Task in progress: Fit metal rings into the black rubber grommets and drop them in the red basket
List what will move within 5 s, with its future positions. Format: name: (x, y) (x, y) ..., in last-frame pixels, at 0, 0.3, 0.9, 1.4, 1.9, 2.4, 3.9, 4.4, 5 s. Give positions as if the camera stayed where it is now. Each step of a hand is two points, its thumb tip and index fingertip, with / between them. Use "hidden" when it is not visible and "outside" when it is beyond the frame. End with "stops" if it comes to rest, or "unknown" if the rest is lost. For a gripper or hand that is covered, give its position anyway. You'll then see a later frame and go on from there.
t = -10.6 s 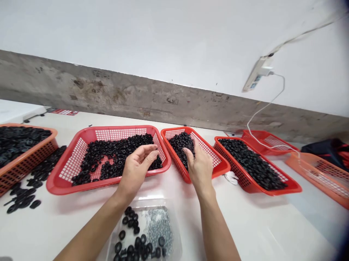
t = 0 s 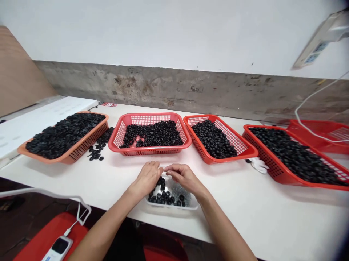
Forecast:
black rubber grommet: hidden hidden hidden (173, 166) (175, 160) (176, 164) (169, 158) stops
left hand: (156, 173)/(161, 172) (155, 174)/(159, 175) (156, 174)/(156, 177) (172, 167)/(175, 160) (177, 163)/(176, 159) (177, 166)/(176, 163) (169, 159)/(170, 157) stops
right hand: (167, 172)/(163, 173) (171, 170)/(167, 167) (183, 165)/(180, 162) (182, 166)/(180, 158) (184, 163)/(184, 155) (180, 167)/(180, 157) unknown

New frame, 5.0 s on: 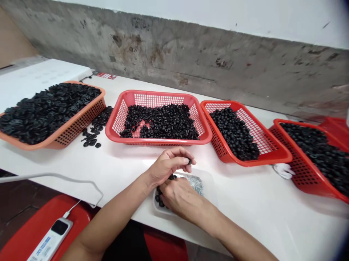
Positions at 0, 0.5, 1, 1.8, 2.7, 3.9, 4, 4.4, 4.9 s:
black rubber grommet: (189, 161) (190, 159) (192, 160) (195, 163) (199, 167) (199, 168) (198, 168) (197, 167) (200, 174)
left hand: (190, 162)/(192, 159) (193, 157)/(192, 158) (195, 160)/(195, 160) (197, 165)/(197, 156) (200, 167)/(200, 166) (199, 171)/(201, 171) (199, 170)/(201, 171) (199, 169)/(199, 173) (202, 176)/(208, 177)
right hand: (170, 190)/(169, 196) (206, 165)/(204, 165) (200, 163)/(193, 158) (206, 165)/(198, 160) (198, 171)/(198, 160) (196, 169)/(198, 158) (196, 168)/(197, 157) (194, 170)/(194, 158) (195, 175)/(195, 164)

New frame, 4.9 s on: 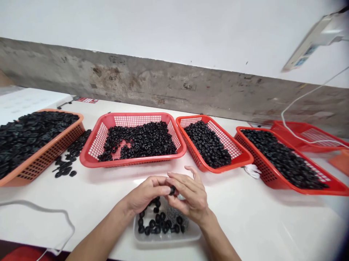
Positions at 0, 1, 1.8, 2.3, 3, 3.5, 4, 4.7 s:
left hand: (173, 192)/(180, 191) (174, 185)/(175, 192) (175, 188)/(178, 189) (176, 191)/(176, 200) (176, 186)/(180, 194) (176, 185)/(178, 194) (176, 186)/(180, 192) (177, 188)/(181, 195)
right hand: (169, 192)/(167, 181) (176, 184)/(169, 183) (171, 188)/(170, 175) (172, 191)/(169, 178) (171, 195)/(168, 176) (178, 183)/(173, 183) (172, 189)/(169, 176) (172, 190)/(168, 181)

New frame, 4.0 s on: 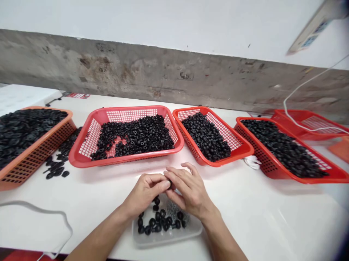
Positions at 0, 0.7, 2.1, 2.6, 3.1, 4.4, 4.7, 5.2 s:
black rubber grommet: hidden hidden (176, 219) (176, 219) (176, 219) hidden (162, 189) (162, 181)
left hand: (172, 183)/(177, 189) (174, 185)/(178, 192) (161, 171)/(164, 172) (162, 172)/(165, 174) (162, 172)/(165, 173) (171, 186)/(174, 183) (172, 193)/(178, 187) (166, 186)/(172, 179)

